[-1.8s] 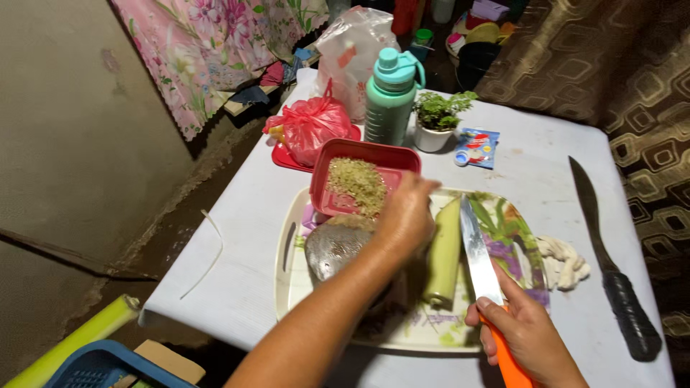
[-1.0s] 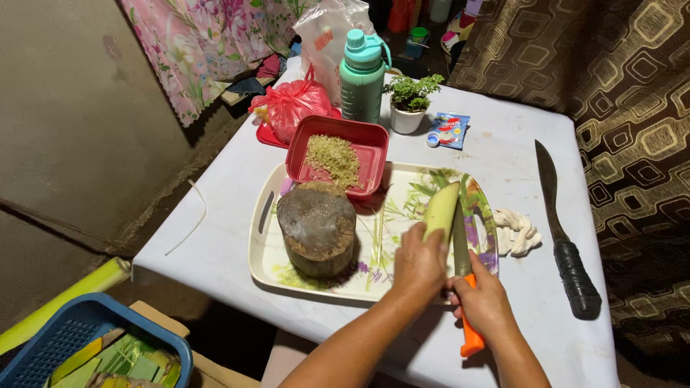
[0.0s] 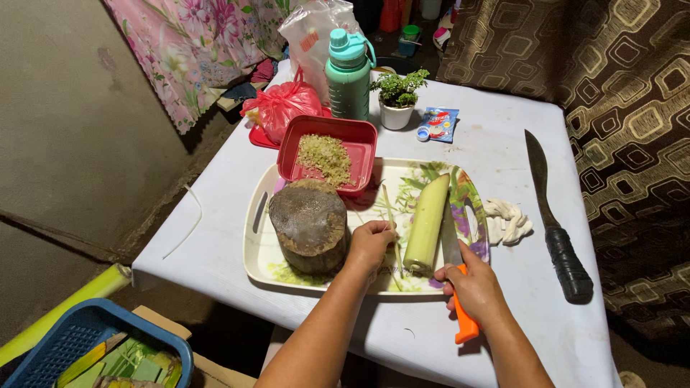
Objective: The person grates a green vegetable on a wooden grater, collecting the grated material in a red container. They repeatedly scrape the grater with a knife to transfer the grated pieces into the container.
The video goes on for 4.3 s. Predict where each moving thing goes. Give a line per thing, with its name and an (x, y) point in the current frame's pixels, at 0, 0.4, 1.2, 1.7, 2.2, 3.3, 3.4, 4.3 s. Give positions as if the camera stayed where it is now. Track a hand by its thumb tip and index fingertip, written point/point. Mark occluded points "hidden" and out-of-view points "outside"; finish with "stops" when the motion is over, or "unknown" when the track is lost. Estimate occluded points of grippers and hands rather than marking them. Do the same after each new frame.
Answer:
orange-handled kitchen knife: (455, 262) (454, 261) (439, 255) (420, 221) (407, 215) (387, 231) (375, 235) (348, 242)
thin pale green stalk strip: (391, 223) (391, 225) (394, 215) (406, 209) (390, 208) (313, 208) (317, 206) (313, 212)
left hand: (396, 231)/(397, 226) (398, 245)/(385, 207) (395, 217)/(392, 213) (396, 216)/(405, 219) (377, 219)/(387, 225) (299, 223)/(306, 210) (304, 218)/(314, 206) (296, 230)/(315, 205)
right hand: (446, 265)/(455, 238) (447, 266)/(456, 239) (433, 267)/(448, 233) (403, 235)/(424, 195) (388, 233)/(416, 190) (387, 244)/(388, 213) (375, 249)/(375, 214) (372, 286)/(353, 232)

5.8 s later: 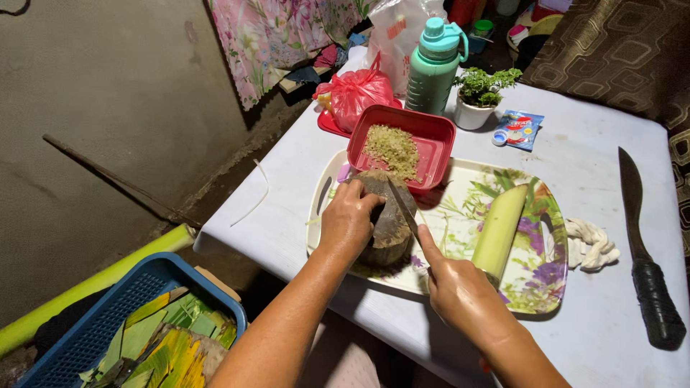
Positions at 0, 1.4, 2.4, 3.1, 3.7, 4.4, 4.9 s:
orange-handled kitchen knife: (419, 238) (408, 242) (397, 225) (401, 242) (403, 237) (393, 226) (388, 226)
left hand: (365, 217)/(381, 202) (366, 215)/(375, 204) (366, 216)/(373, 203) (358, 212)/(371, 204) (357, 210)/(364, 203) stops
right hand: (431, 276)/(423, 219) (437, 290)/(416, 227) (413, 269)/(401, 211) (424, 290)/(408, 226) (418, 278)/(408, 218) (407, 265)/(396, 207) (405, 268)/(392, 212)

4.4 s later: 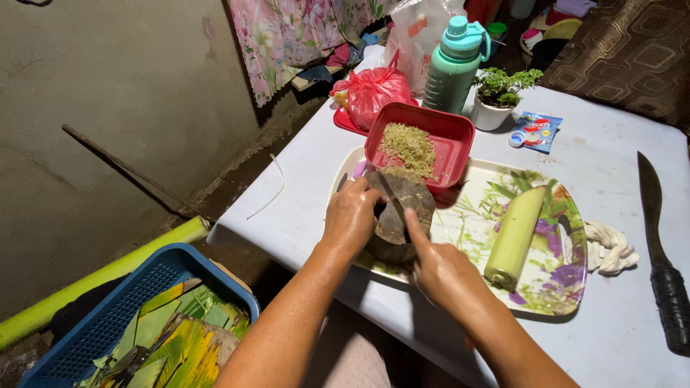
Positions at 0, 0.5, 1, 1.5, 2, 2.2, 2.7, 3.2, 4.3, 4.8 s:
orange-handled kitchen knife: (408, 223) (402, 223) (411, 230) (396, 221) (418, 234) (417, 237) (404, 218) (408, 223) (400, 215) (411, 232)
right hand: (421, 263)/(411, 205) (419, 265)/(407, 210) (426, 270)/(417, 213) (415, 266)/(403, 208) (436, 273)/(422, 214) (436, 279)/(421, 221) (417, 256)/(407, 200) (425, 265)/(412, 209) (413, 257)/(406, 203) (434, 274)/(414, 214)

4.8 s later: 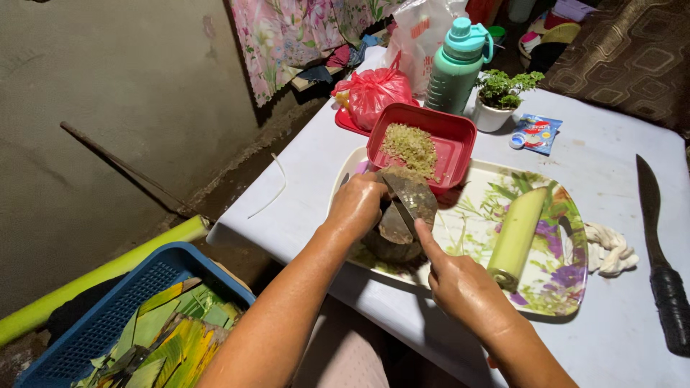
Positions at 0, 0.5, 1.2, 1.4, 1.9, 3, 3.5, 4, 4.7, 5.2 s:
orange-handled kitchen knife: (416, 232) (415, 224) (412, 229) (404, 217) (413, 235) (400, 222) (427, 236) (418, 233) (424, 233) (406, 226)
right hand: (438, 273)/(419, 214) (433, 261)/(421, 208) (435, 273)/(416, 213) (423, 256)/(410, 201) (435, 277)/(416, 217) (415, 265)/(404, 206) (446, 272)/(432, 216) (442, 277)/(421, 216) (443, 272)/(427, 215) (426, 272)/(413, 212)

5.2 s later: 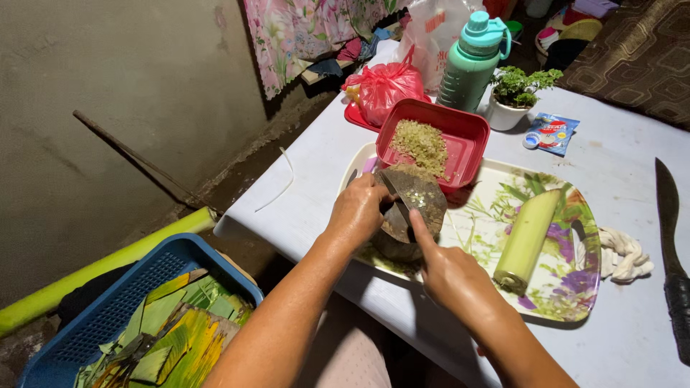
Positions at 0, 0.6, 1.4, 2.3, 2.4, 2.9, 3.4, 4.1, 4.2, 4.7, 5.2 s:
orange-handled kitchen knife: (412, 223) (425, 235) (423, 232) (419, 234) (416, 233) (416, 228) (428, 241) (424, 234) (424, 239) (419, 231) (422, 239)
right hand: (430, 270)/(420, 210) (448, 279)/(431, 216) (445, 274)/(431, 217) (440, 277)/(424, 217) (436, 275)/(420, 214) (433, 266)/(421, 208) (449, 284)/(432, 221) (440, 273)/(428, 212) (441, 278)/(428, 215) (443, 276)/(428, 217) (437, 274)/(426, 212)

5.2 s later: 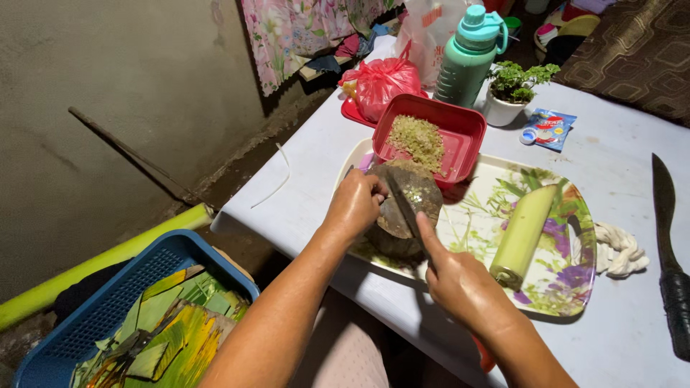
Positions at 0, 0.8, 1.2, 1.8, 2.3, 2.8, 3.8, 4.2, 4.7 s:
orange-handled kitchen knife: (418, 234) (419, 230) (415, 239) (422, 234) (414, 238) (439, 255) (466, 252) (452, 252) (427, 249)
left hand: (380, 198)/(381, 193) (381, 196)/(378, 192) (385, 196)/(381, 192) (383, 192)/(377, 190) (383, 196)/(375, 194) (381, 190)/(376, 193) (400, 204)/(390, 183) (400, 200)/(399, 178) (401, 200)/(397, 178)
right hand: (433, 269)/(422, 207) (431, 263)/(424, 206) (427, 275)/(416, 212) (436, 267)/(426, 209) (429, 266)/(414, 215) (446, 275)/(430, 218) (466, 257)/(466, 220) (450, 257)/(454, 221) (424, 251)/(430, 214)

